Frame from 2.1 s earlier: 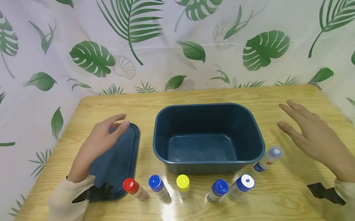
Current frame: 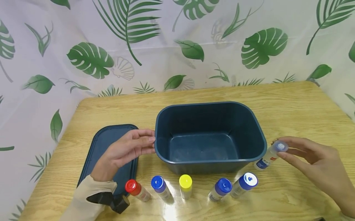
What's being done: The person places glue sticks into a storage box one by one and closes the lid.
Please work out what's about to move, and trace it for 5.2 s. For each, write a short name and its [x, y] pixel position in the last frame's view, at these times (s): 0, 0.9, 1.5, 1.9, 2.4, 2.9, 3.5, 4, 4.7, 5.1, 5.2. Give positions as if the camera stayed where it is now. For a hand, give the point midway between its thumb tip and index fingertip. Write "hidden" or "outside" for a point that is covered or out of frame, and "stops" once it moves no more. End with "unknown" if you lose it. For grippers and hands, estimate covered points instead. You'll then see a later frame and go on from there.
glue stick with clear cap: [271, 155] [283, 143] [285, 131] [286, 119] [280, 109] [262, 112] [243, 117] [237, 119] [230, 123] [229, 126] [227, 127]
right hand: [278, 145] [289, 128] [288, 117] [293, 103] [290, 95] [270, 100] [251, 108] [243, 109] [233, 114] [229, 118] [228, 119]

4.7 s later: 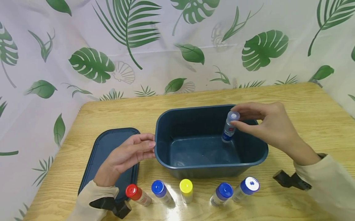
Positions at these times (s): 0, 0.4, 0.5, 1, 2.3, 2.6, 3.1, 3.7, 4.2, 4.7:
right hand: [233, 117] [230, 121] [229, 122] [228, 122] [242, 115] [257, 123] [267, 160] [260, 174] [251, 180] [248, 179]

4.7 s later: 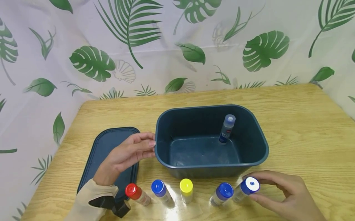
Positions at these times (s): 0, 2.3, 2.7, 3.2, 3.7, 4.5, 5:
glue stick with blue cap: [245, 190] [246, 190] [247, 188] [252, 186] [258, 180] [277, 155] [278, 148]
right hand: [248, 180] [250, 178] [252, 176] [257, 174] [261, 169] [280, 139] [284, 129]

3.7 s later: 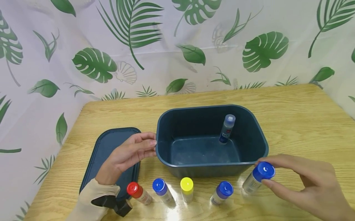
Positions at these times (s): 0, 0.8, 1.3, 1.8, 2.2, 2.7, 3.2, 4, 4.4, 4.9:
glue stick with blue cap: [257, 178] [276, 154] [277, 146] [275, 136] [267, 135] [256, 137] [249, 141] [243, 144] [239, 147] [237, 149]
right hand: [260, 168] [279, 138] [283, 128] [283, 120] [275, 121] [260, 126] [254, 132] [244, 136] [239, 139] [237, 142]

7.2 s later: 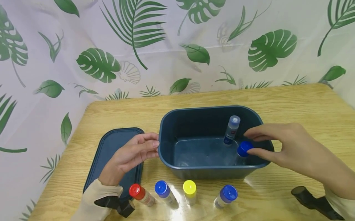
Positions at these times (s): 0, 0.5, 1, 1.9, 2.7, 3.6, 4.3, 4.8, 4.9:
glue stick with blue cap: [225, 196] [225, 196] [225, 196] [225, 196] [226, 196] [233, 191] [235, 165] [237, 147] [237, 144]
right hand: [246, 143] [263, 153] [242, 183] [230, 185] [230, 187] [236, 180] unknown

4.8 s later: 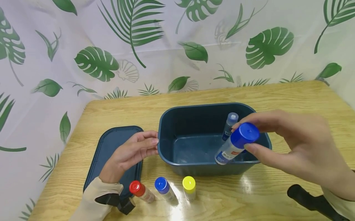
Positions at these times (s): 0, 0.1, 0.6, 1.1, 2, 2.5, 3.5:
glue stick with blue cap: [235, 143] [235, 140] [232, 132] [224, 135] [221, 143] [220, 142] [221, 140]

